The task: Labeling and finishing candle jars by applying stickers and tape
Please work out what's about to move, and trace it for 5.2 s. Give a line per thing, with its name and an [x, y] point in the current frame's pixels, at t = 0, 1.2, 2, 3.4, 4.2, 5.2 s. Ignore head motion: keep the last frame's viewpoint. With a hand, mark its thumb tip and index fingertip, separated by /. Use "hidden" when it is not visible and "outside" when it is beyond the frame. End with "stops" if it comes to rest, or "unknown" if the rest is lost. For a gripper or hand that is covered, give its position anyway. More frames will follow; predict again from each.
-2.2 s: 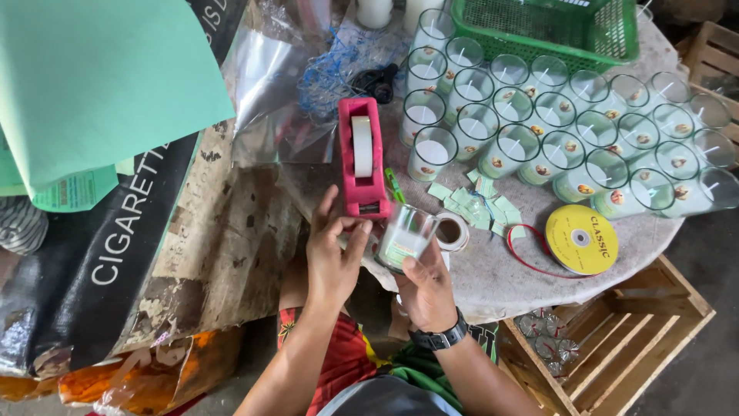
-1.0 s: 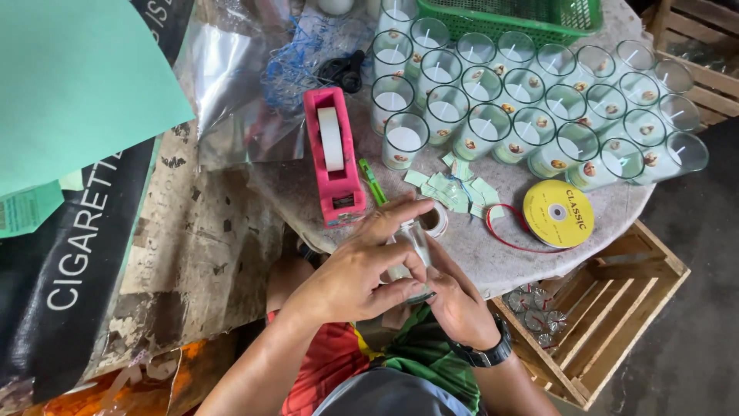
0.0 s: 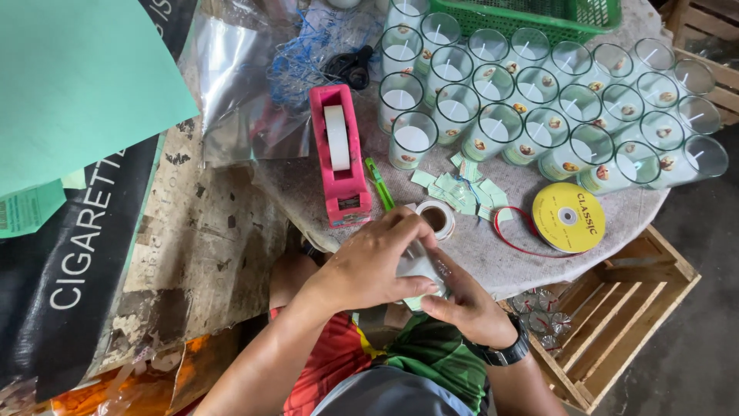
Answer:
glass jar with white candle: [421, 272] [433, 307] [488, 243] stops
white roll of picture stickers: [434, 220] [434, 220] [443, 210] [413, 261] [422, 233] [422, 233]
left hand: [430, 288]/[426, 244] [424, 329]/[448, 270] [431, 232]/[441, 218] [394, 278]/[388, 272] [390, 266]/[391, 263] [419, 274]/[417, 272]
right hand: [420, 299]/[408, 245] [454, 286]/[434, 275] [567, 259]/[574, 240] [411, 285]/[409, 281] [435, 296]/[430, 280] [460, 297]/[456, 273]

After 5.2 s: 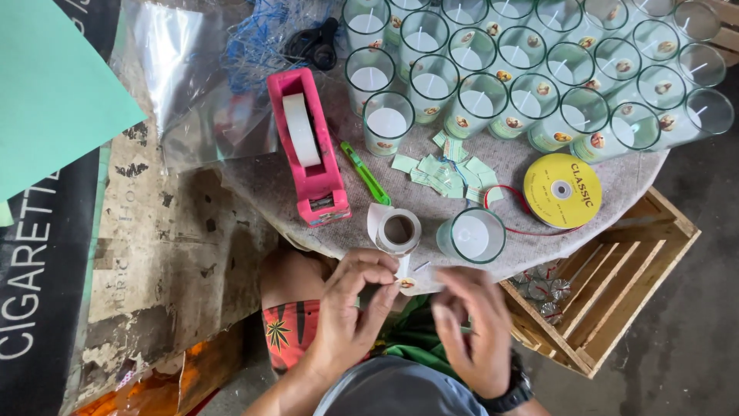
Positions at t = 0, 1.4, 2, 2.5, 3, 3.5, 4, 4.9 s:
glass jar with white candle: [471, 236] [451, 263] [458, 257] [469, 267] [526, 190] [526, 154] stops
white roll of picture stickers: [397, 231] [397, 231] [397, 231] [397, 231] [397, 231] [397, 231] [407, 234] [421, 304]
small round picture sticker: [406, 282] [454, 264] [452, 266] [464, 282] [480, 242] [495, 205] [509, 171] [509, 171]
left hand: [392, 285]/[391, 284] [446, 261]/[436, 269] [451, 263]/[434, 273] [462, 282]/[431, 277] [436, 288]/[415, 292] [373, 270]/[360, 263] [388, 256]/[388, 245] [401, 301]/[386, 299]
right hand: [441, 302]/[436, 275] [475, 264]/[467, 227] [461, 269]/[473, 217] [478, 292]/[491, 226] [508, 212]/[566, 168] [508, 174]/[569, 137] [405, 259]/[409, 247] [432, 336]/[431, 299]

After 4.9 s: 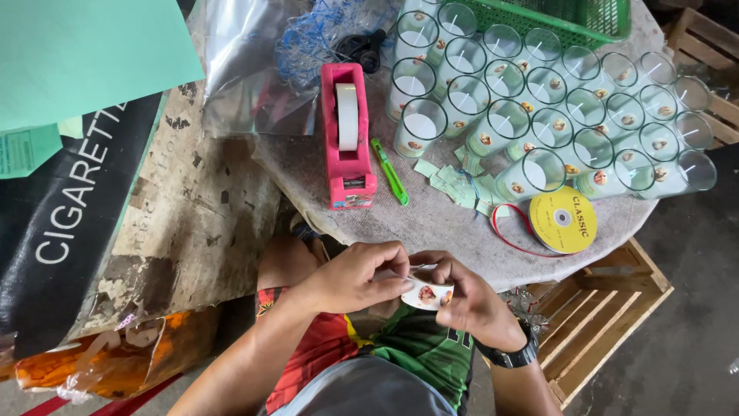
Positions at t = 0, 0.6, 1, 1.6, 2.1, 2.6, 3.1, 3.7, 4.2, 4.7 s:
white roll of picture stickers: [427, 291] [433, 291] [434, 296] [440, 282] [429, 297] [422, 284] [394, 325] [390, 319] [375, 333] [416, 350]
white strip of sticker backing paper: hidden [363, 311] [351, 299] [335, 283] [269, 300] outside outside outside [56, 376] hidden
left hand: [411, 284]/[397, 281] [405, 281]/[393, 284] [409, 291]/[398, 289] [416, 278]/[402, 291] [297, 301]/[297, 302] outside outside outside [299, 365]/[283, 335] [410, 356]/[413, 334]
right hand: [440, 315]/[438, 288] [440, 304]/[433, 280] [431, 301]/[437, 295] [433, 298]/[446, 294] [443, 314]/[451, 307] [439, 291]/[430, 256] [416, 336]/[415, 329] [413, 327]/[411, 321] [393, 340]/[391, 324] [432, 351]/[416, 320]

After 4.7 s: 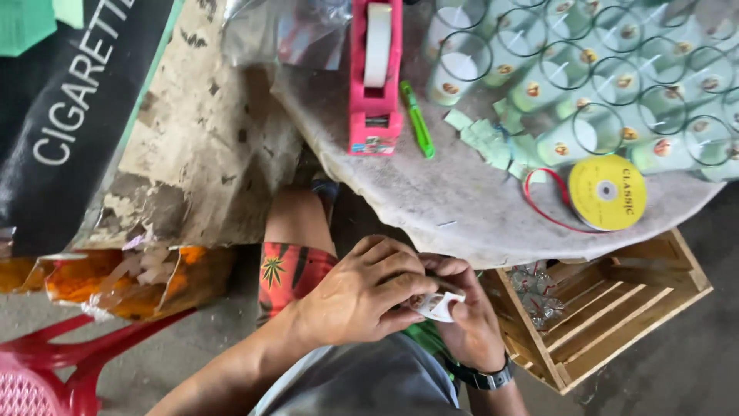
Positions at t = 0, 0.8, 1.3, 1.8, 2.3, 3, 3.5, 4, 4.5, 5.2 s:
white roll of picture stickers: [435, 303] [448, 235] [430, 228] [433, 225] [430, 233] [431, 246] [386, 197] [397, 196] [434, 208] [444, 220]
left hand: [428, 309]/[434, 286] [441, 249]/[441, 216] [424, 216]/[433, 197] [423, 219]/[435, 201] [427, 237]/[437, 214] [366, 103]/[351, 111] [374, 128]/[364, 132] [347, 145]/[339, 148] [414, 206]/[405, 209] [434, 226]/[417, 189]
right hand: [453, 306]/[438, 274] [450, 259]/[447, 233] [436, 246]/[441, 209] [453, 245]/[441, 223] [445, 246]/[455, 231] [424, 254]/[439, 250] [386, 206]/[401, 208] [408, 202]/[412, 205] [430, 219]/[450, 217] [447, 248]/[462, 240]

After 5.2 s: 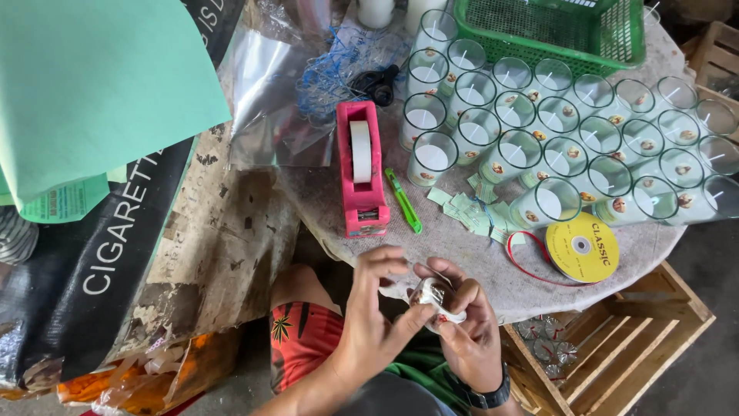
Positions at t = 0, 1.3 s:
white roll of picture stickers: [436, 299] [311, 203]
left hand: [428, 307]/[410, 275] [320, 217]/[303, 204]
right hand: [442, 324]/[455, 314] [406, 353]/[394, 326]

